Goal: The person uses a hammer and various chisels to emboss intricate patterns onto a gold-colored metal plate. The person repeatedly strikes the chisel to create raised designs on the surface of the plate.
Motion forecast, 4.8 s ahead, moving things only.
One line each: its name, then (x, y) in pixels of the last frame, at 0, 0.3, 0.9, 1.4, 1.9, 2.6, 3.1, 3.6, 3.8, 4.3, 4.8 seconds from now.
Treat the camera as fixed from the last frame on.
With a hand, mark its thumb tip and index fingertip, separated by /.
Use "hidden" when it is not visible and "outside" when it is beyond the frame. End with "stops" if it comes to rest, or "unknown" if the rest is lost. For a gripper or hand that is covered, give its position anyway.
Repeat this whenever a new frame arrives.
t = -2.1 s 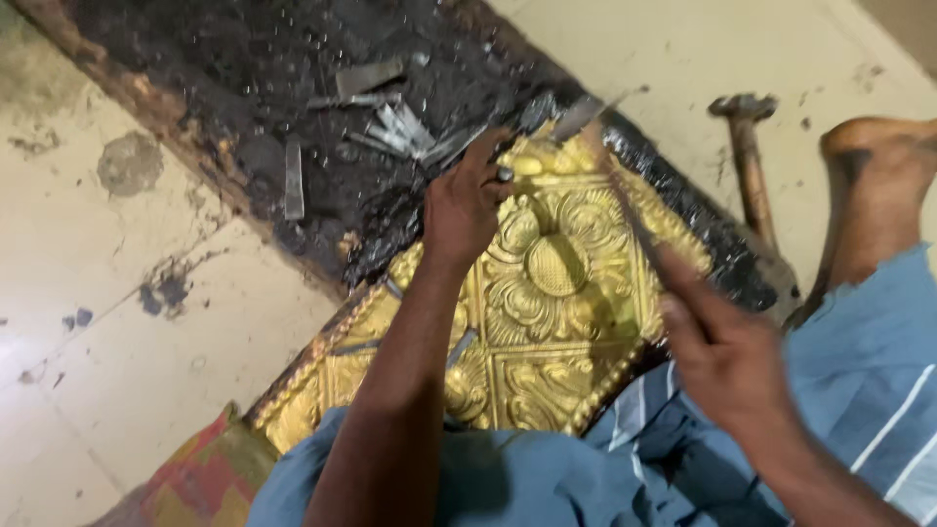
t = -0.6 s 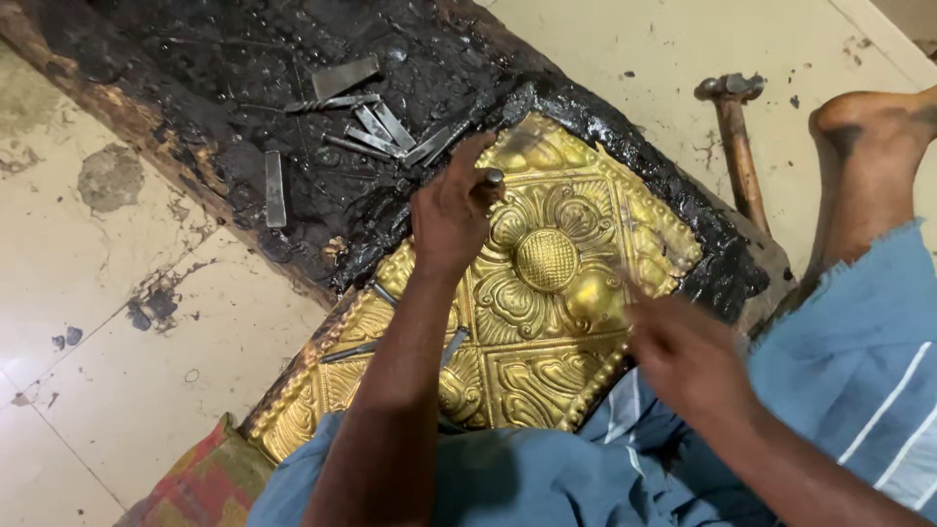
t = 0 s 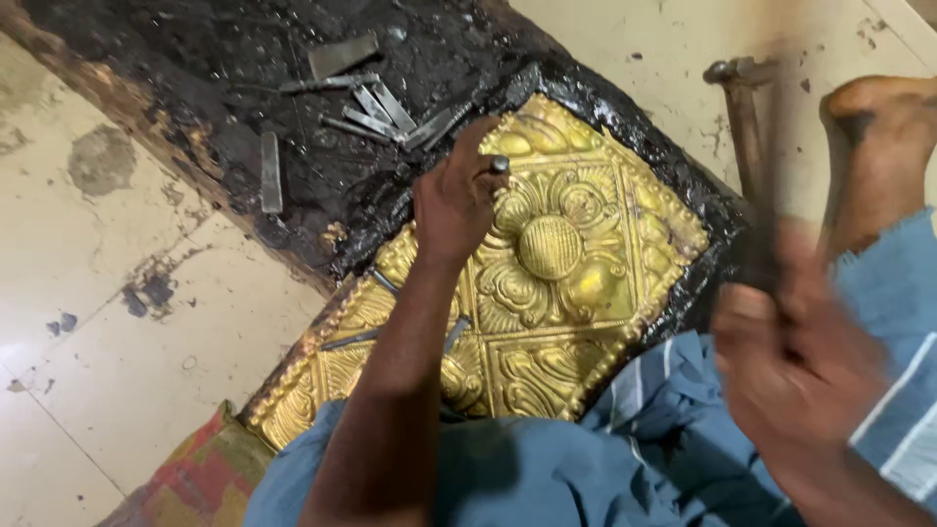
cross-peen hammer with dark wooden handle: (772, 154) (626, 199) (662, 194) (707, 177) (885, 223) (657, 176) (700, 196) (628, 200) (581, 222) (680, 213) (691, 329)
round-headed steel chisel: (496, 170) (498, 178) (501, 171) (485, 150) (490, 160) (490, 165) (494, 173) (499, 172) (492, 165) (450, 127) (331, 141)
left hand: (487, 170)/(491, 128) (485, 171)/(490, 125) (496, 172)/(504, 124) (489, 149)/(489, 126) (474, 162)/(489, 121) (474, 171)/(486, 117) (480, 174)/(490, 123) (487, 169)/(492, 116) (485, 169)/(491, 114) (465, 125)/(432, 78) (346, 143)/(313, 118)
right hand: (735, 309)/(769, 254) (670, 308)/(677, 264) (683, 302)/(695, 266) (706, 289)/(730, 223) (759, 275)/(756, 232) (664, 283)/(678, 232) (679, 293)/(709, 247) (657, 288)/(669, 239) (635, 307)/(632, 250) (689, 319)/(705, 266) (701, 411)/(716, 369)

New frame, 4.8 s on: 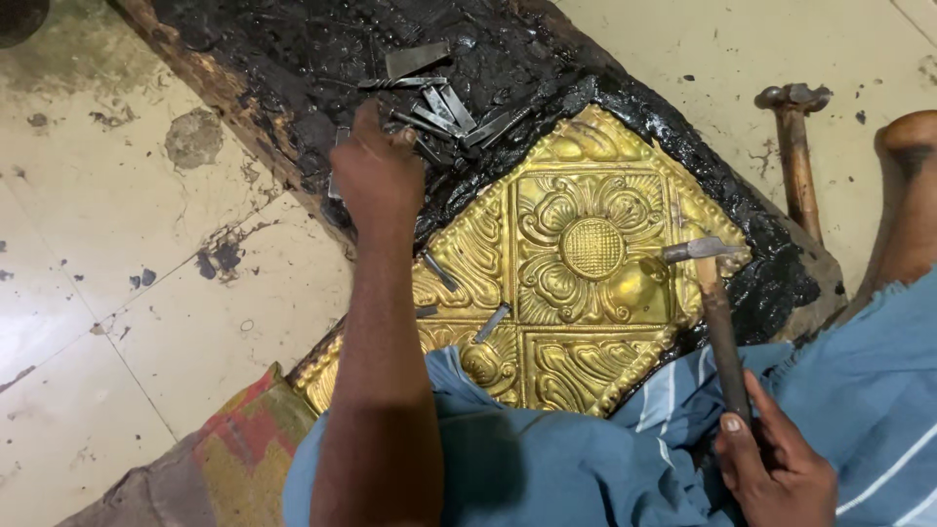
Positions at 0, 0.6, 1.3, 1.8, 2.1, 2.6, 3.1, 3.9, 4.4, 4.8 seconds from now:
cross-peen hammer with dark wooden handle: (723, 341) (715, 348) (707, 347) (716, 333) (717, 272) (760, 152) (857, 126) (634, 219) (713, 195) (928, 267)
round-headed steel chisel: (395, 132) hidden hidden (417, 164) stops
flat-tipped steel chisel: (439, 105) (431, 98) (421, 89) (501, 159) (523, 162) (514, 167) (517, 169) (515, 174) (523, 171) (528, 174)
left hand: (407, 135)/(381, 110) (435, 127)/(409, 100) (426, 96)/(414, 64) (502, 165)/(502, 137) (523, 171)/(532, 141) (506, 176)/(513, 130) (507, 180)/(510, 131) (512, 175)/(516, 126) (512, 180)/(519, 134) (517, 181)/(525, 135)
right hand: (729, 423)/(747, 383) (717, 437)/(741, 395) (713, 428)/(740, 383) (729, 417)/(731, 387) (740, 367)/(748, 326) (780, 288)/(795, 211) (825, 260)/(825, 215) (673, 291)/(688, 243) (683, 283)/(680, 262) (757, 302)/(741, 298)

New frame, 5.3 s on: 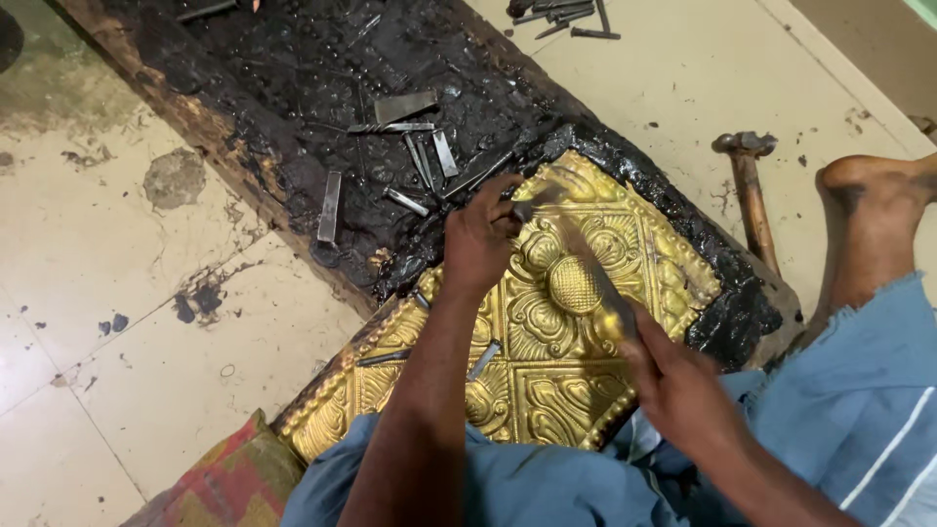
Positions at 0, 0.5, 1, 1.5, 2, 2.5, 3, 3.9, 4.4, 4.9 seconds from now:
cross-peen hammer with dark wooden handle: (593, 271) (642, 270) (764, 216) (726, 216) (852, 251) (817, 257) (707, 244) (905, 306) (712, 214) (603, 260)
right hand: (664, 331)/(664, 313) (651, 342)/(664, 308) (773, 348)/(784, 299) (738, 354)/(751, 308) (771, 358)/(777, 324) (693, 355)/(707, 321) (718, 354)/(725, 309) (695, 321)/(709, 270) (731, 321)/(729, 268) (659, 310)/(661, 292)

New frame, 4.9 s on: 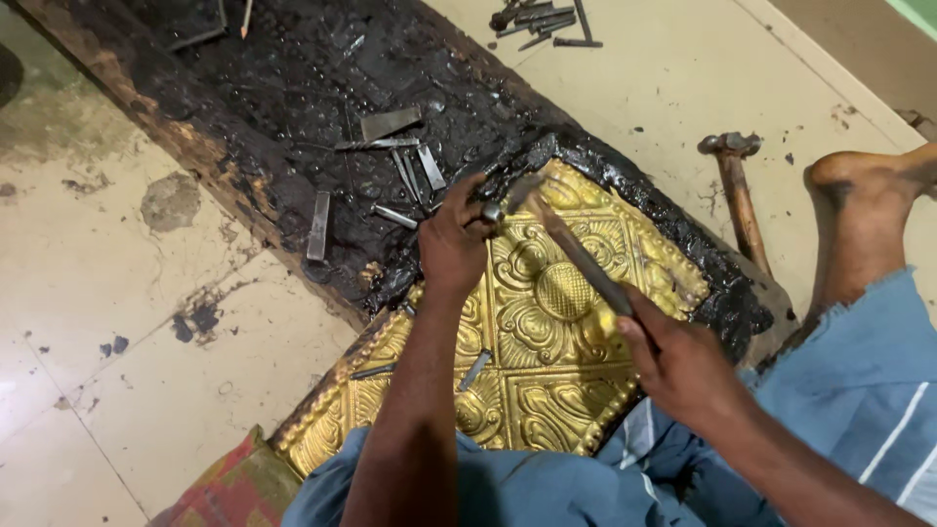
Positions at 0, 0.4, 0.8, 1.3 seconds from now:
cross-peen hammer with dark wooden handle: (586, 263) (693, 226) (696, 215) (735, 198)
right hand: (642, 310)/(644, 292) (671, 326)/(660, 296) (679, 288)/(683, 256) (759, 295)/(752, 272)

